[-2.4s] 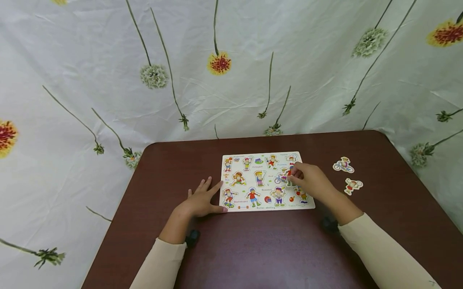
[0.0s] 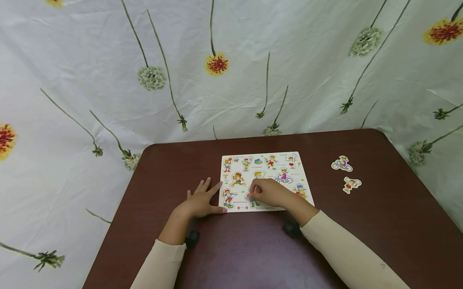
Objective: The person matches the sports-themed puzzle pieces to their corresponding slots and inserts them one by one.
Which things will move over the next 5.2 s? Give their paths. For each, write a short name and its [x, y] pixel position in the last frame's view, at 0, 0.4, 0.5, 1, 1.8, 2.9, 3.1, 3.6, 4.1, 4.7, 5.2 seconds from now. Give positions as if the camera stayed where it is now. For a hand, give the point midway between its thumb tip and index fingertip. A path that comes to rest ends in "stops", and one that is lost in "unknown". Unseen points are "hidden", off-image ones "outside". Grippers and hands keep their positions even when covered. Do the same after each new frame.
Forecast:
cyclist puzzle piece: [342, 164] [342, 164] [342, 164] [342, 164] hidden [340, 164] [340, 164] [340, 164] [335, 162] [319, 162] [305, 165]
right hand: [241, 195] [247, 184] [250, 179] [270, 165] [306, 155] [332, 160] [332, 162] [332, 163] [327, 160] [311, 161] [297, 166]

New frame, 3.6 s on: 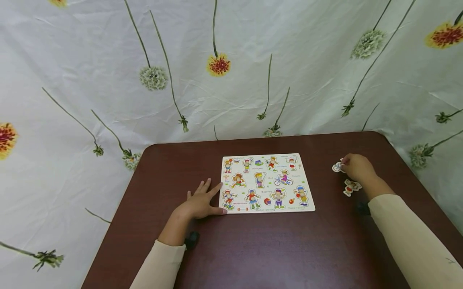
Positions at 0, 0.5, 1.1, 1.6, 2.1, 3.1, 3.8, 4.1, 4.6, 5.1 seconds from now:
cyclist puzzle piece: [341, 166] [336, 164] [321, 164] [306, 167] [292, 171] [283, 179] stops
right hand: [333, 165] [328, 163] [312, 163] [298, 168] [284, 172] [273, 178] [273, 177] [276, 172] [288, 165] [304, 165]

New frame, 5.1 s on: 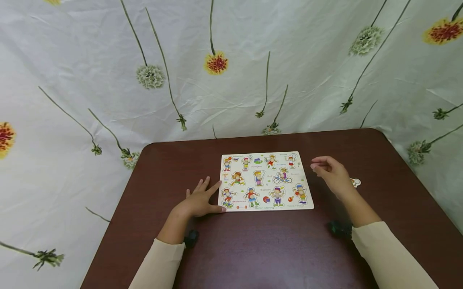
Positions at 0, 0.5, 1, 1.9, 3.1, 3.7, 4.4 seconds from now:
tennis player puzzle piece: [352, 184] [352, 184] [352, 184] [349, 185] [331, 177] [312, 166] [294, 160]
right hand: [303, 163] [320, 164] [332, 171] [339, 183] [320, 176] [302, 168] [284, 161]

